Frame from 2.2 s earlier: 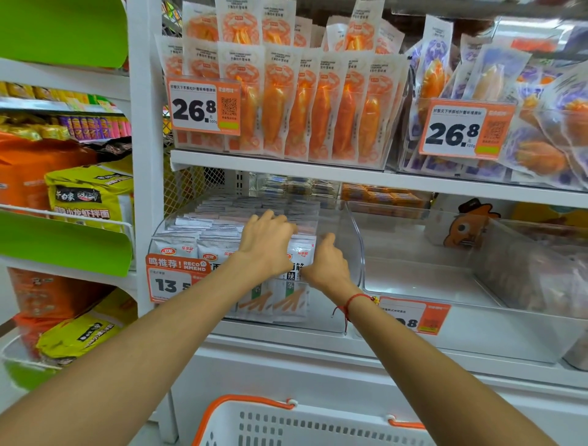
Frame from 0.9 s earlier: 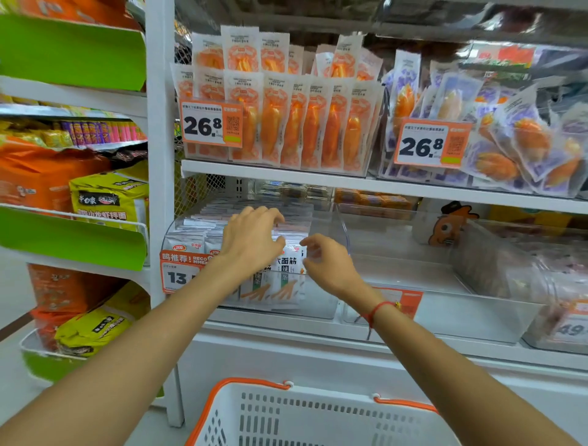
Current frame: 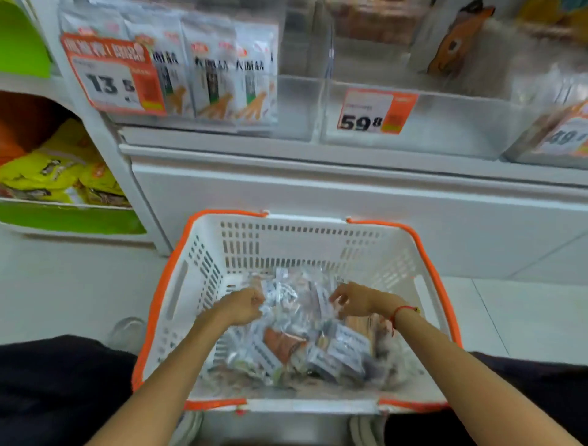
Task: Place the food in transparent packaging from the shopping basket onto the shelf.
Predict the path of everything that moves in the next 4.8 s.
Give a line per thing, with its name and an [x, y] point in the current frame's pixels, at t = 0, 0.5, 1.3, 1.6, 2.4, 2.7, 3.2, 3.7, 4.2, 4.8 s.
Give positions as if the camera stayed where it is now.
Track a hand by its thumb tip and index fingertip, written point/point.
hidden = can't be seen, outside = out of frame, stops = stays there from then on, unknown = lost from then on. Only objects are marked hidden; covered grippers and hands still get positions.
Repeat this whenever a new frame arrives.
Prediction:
clear packet of reddish squid snack: [281, 344] [278, 326] [248, 283] [248, 271] [250, 256] [227, 253] hidden hidden hidden hidden
clear packet of golden squid snack: hidden [348, 291] [310, 264] [298, 260] [272, 266] [254, 261] [259, 271] hidden hidden hidden
clear packet of brown squid snack: [356, 337] [356, 337] [356, 337] [356, 337] [356, 337] [343, 343] [363, 260] [323, 266] [312, 249] [317, 232]
left hand: [262, 311]/[264, 298] [277, 343]/[263, 306] [243, 280]/[244, 279] [240, 262]/[256, 261] [264, 258]/[272, 266] [241, 256]/[249, 258] [246, 261]/[254, 265] [286, 264]/[300, 272] [274, 250]/[293, 257] [307, 227]/[305, 226]
right hand: [338, 313]/[329, 297] [372, 353]/[364, 312] [316, 275]/[311, 277] [308, 268]/[307, 268] [312, 275]/[293, 253] [332, 366]/[335, 304] [366, 242]/[328, 255] [330, 270]/[335, 252] [311, 259]/[312, 231] [316, 239]/[312, 245]

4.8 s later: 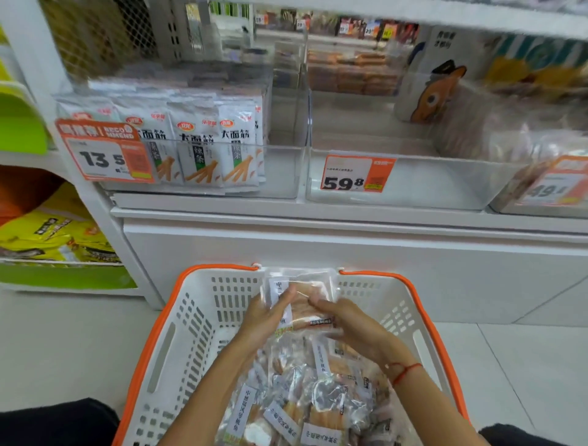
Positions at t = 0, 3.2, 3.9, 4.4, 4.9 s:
clear packet of brown squid snack: [300, 300] [337, 116] stops
left hand: [294, 285]/[293, 283] [313, 116]/[321, 113] [334, 127]/[345, 129] [275, 337]/[283, 331] [283, 389]/[276, 389]
right hand: [304, 298]/[303, 299] [369, 139]/[345, 123] [372, 167]/[368, 172] [309, 355]/[307, 336] [330, 379]/[328, 368]

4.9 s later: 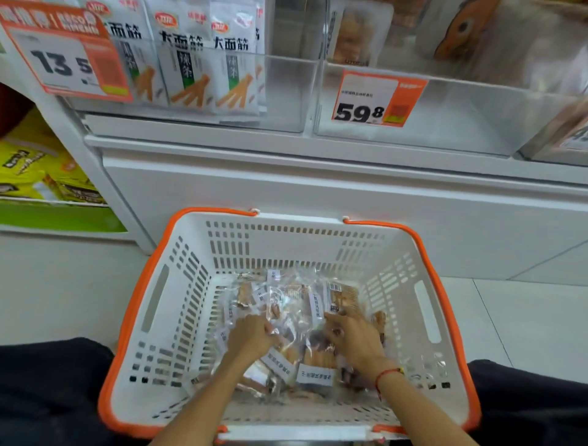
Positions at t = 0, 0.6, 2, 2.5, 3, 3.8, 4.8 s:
clear packet of orange squid snack: [281, 357] [266, 290] [284, 277] [264, 271] [259, 275] [270, 292] hidden
clear packet of tan squid snack: hidden hidden hidden [339, 302] [330, 314] [310, 303] [319, 232]
left hand: [280, 335]/[273, 335] [247, 290]/[250, 293] [287, 268]/[287, 274] [257, 271]/[265, 261] [252, 271]/[258, 276] [263, 272]/[284, 283] [311, 217]/[270, 199]
right hand: [326, 327]/[325, 317] [328, 299]/[319, 298] [320, 268]/[324, 263] [338, 341]/[329, 301] [328, 342]/[323, 317] [308, 281]/[306, 266] [330, 225]/[328, 229]

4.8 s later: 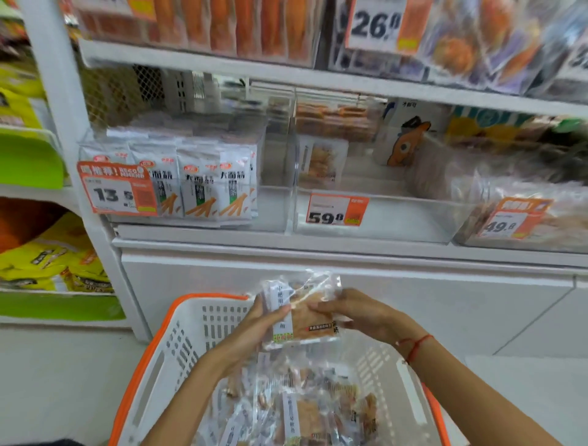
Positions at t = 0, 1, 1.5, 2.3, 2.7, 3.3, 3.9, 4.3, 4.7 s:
clear packet of tan squid snack: [301, 311] [353, 153] [325, 173] [320, 172] [320, 172] [321, 175] [321, 172] [326, 173] [324, 162]
left hand: [291, 298]/[260, 283] [349, 144]/[330, 124] [314, 154]/[309, 139] [301, 161]/[301, 152] [307, 169]/[314, 164] [306, 169]/[315, 161] [309, 171]/[312, 165] [316, 171]/[318, 170] [334, 176]/[341, 174]
right hand: [309, 304]/[308, 307] [362, 157]/[369, 149] [330, 165]/[347, 163] [324, 175]/[336, 178] [333, 179]/[342, 169] [334, 172]/[332, 140] [328, 177]/[327, 170] [344, 187]/[337, 172] [357, 182]/[351, 179]

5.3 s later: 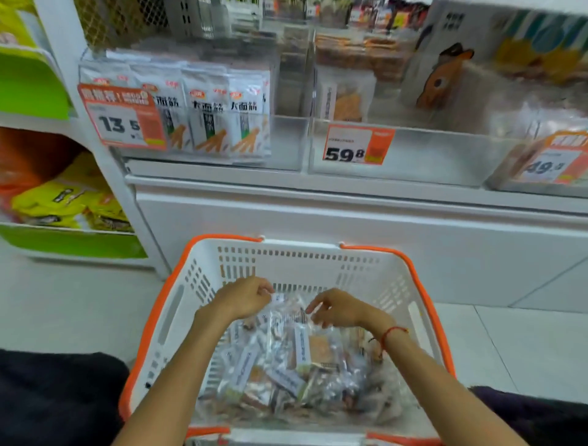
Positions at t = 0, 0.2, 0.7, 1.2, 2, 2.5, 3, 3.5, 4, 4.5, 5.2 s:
clear packet of golden squid snack: [315, 349] [315, 349] [312, 325] [263, 306] [260, 299] [256, 292] hidden hidden hidden hidden hidden
clear packet of reddish squid snack: hidden hidden hidden [311, 337] [290, 297] [282, 297] [248, 296] [246, 297] [255, 297] hidden hidden
clear packet of orange squid snack: hidden hidden hidden hidden hidden hidden [298, 316] [301, 319] [287, 291] [280, 294] [328, 168]
left hand: [269, 292]/[274, 289] [264, 337]/[273, 333] [299, 327]/[296, 321] [252, 301]/[250, 307] [265, 307]/[258, 295] [266, 295]/[266, 296] [236, 295]/[239, 296] [233, 296]/[237, 297] [259, 299]/[264, 294] [282, 292]/[278, 286] [318, 180]/[308, 146]
right hand: [314, 318]/[309, 315] [310, 349]/[305, 329] [308, 335]/[329, 318] [302, 355]/[310, 332] [301, 297]/[305, 305] [288, 301]/[309, 284] [298, 346]/[302, 331] [306, 340]/[305, 338] [296, 296]/[300, 284] [290, 298]/[306, 283] [345, 180]/[339, 164]

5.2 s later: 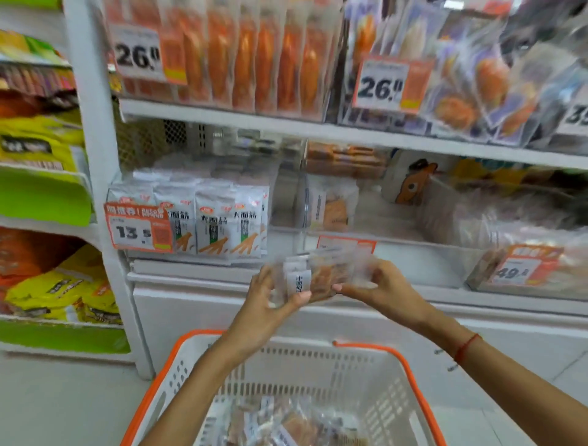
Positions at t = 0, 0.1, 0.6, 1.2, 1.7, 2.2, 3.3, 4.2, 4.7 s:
clear packet of orange squid snack: [319, 277] [332, 248] [375, 188] [333, 213] [332, 214] [332, 212] stops
left hand: [309, 291]/[300, 258] [317, 269]/[305, 236] [358, 194]/[359, 161] [318, 196]/[318, 176] [324, 191]/[329, 180] [318, 213]/[327, 202] [320, 211]/[322, 210] outside/[241, 437] outside/[242, 426]
right hand: [334, 288]/[329, 272] [345, 259]/[343, 238] [387, 201]/[392, 181] [337, 222]/[352, 218] [336, 218]/[345, 222] [347, 220]/[346, 223] [353, 231]/[357, 237] [289, 445]/[315, 404] outside/[311, 426]

